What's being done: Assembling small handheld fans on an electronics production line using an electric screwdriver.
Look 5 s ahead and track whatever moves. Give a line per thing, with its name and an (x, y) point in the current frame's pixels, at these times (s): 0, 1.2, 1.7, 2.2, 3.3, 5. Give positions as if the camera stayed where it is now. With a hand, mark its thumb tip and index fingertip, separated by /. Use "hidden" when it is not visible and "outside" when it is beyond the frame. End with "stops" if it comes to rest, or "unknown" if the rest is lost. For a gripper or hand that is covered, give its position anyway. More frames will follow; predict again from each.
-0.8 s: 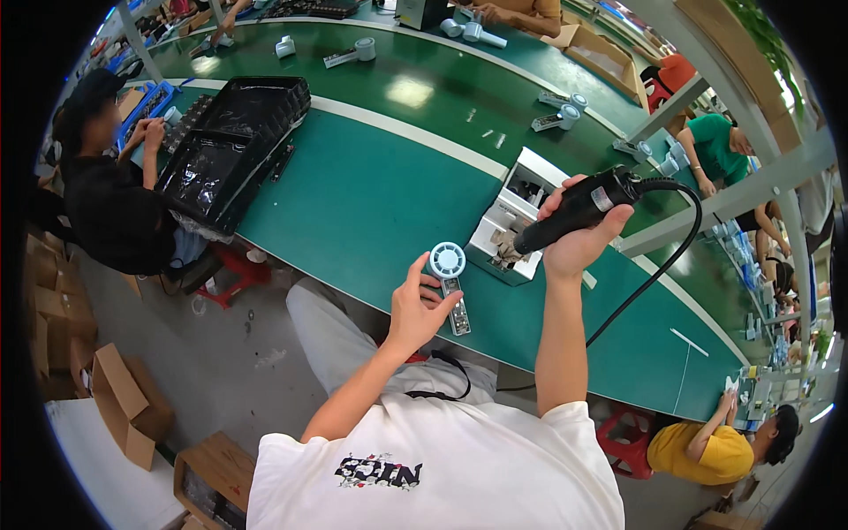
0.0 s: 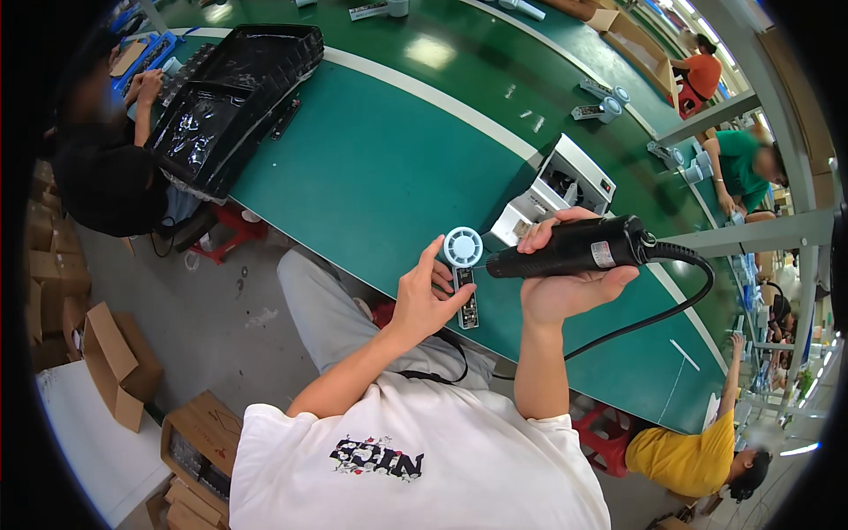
black corded electric screwdriver: (572, 248) (600, 274) (590, 311) (591, 312) (567, 265) (604, 267)
light blue handheld fan with open handle: (464, 272) (463, 271) (466, 276) (462, 269) (463, 271) (464, 252)
left hand: (471, 290)/(443, 237) (468, 291)/(444, 249) (483, 305)/(476, 294) (476, 301)/(466, 293) (466, 289)/(458, 273) (472, 281)/(460, 255)
right hand: (642, 279)/(562, 213) (671, 323)/(602, 239) (670, 355)/(600, 274) (669, 366)/(595, 275) (633, 302)/(558, 225) (680, 291)/(599, 231)

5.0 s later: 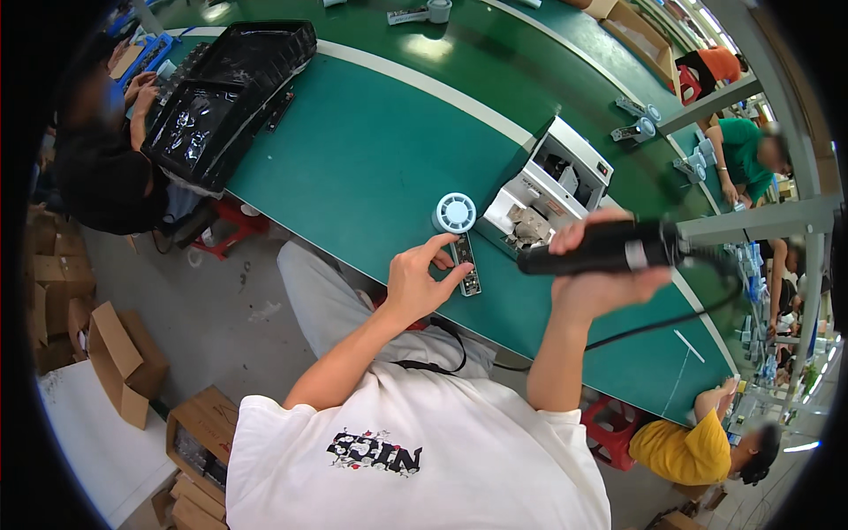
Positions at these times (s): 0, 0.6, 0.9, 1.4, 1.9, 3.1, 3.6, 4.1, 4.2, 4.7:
black corded electric screwdriver: (600, 249) (559, 305) (553, 307) (549, 310) (542, 317) (603, 268) (576, 297) (562, 302) (560, 310) (631, 220)
left hand: (468, 267)/(456, 240) (470, 270)/(458, 239) (470, 271)/(458, 238) (470, 271)/(458, 239) (471, 272)/(458, 240) (466, 272)/(446, 255) stops
right hand: (682, 275)/(595, 212) (626, 367)/(554, 268) (615, 363)/(546, 268) (613, 371)/(543, 273) (584, 391)/(530, 281) (679, 311)/(594, 232) (643, 348)/(570, 261) (607, 364)/(547, 273) (597, 379)/(538, 281) (709, 265)/(629, 182)

